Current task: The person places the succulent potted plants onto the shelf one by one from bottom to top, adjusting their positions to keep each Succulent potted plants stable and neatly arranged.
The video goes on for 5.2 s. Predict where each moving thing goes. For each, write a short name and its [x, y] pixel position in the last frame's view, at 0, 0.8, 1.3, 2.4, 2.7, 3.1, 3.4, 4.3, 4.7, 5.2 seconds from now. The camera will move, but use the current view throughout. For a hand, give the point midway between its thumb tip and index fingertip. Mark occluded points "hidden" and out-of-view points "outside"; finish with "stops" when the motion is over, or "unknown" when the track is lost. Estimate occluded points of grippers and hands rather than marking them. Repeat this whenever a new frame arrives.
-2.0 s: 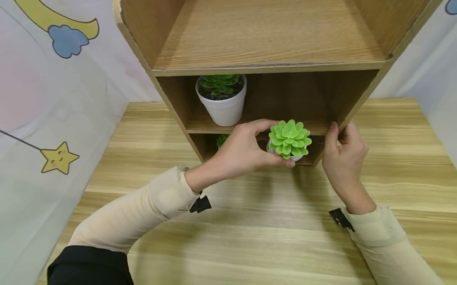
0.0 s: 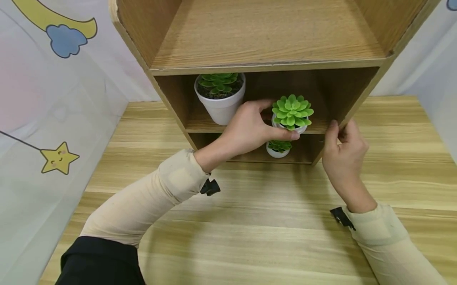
small light-green succulent in round white pot: [291, 115] [293, 108] [293, 103] [297, 102] [298, 100] stops
left hand: [287, 123] [287, 114] [289, 111] [292, 109] [292, 107] stops

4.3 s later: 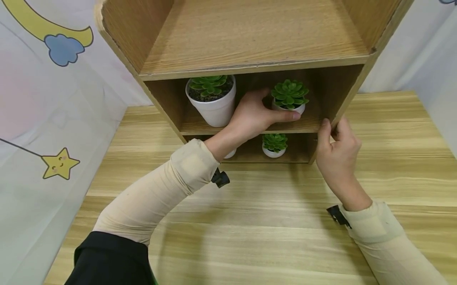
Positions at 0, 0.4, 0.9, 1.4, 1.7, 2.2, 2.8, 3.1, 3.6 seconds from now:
left hand: [285, 105] [285, 104] [285, 105] [283, 103] [282, 104] [281, 105] [279, 109] [278, 110] [276, 113]

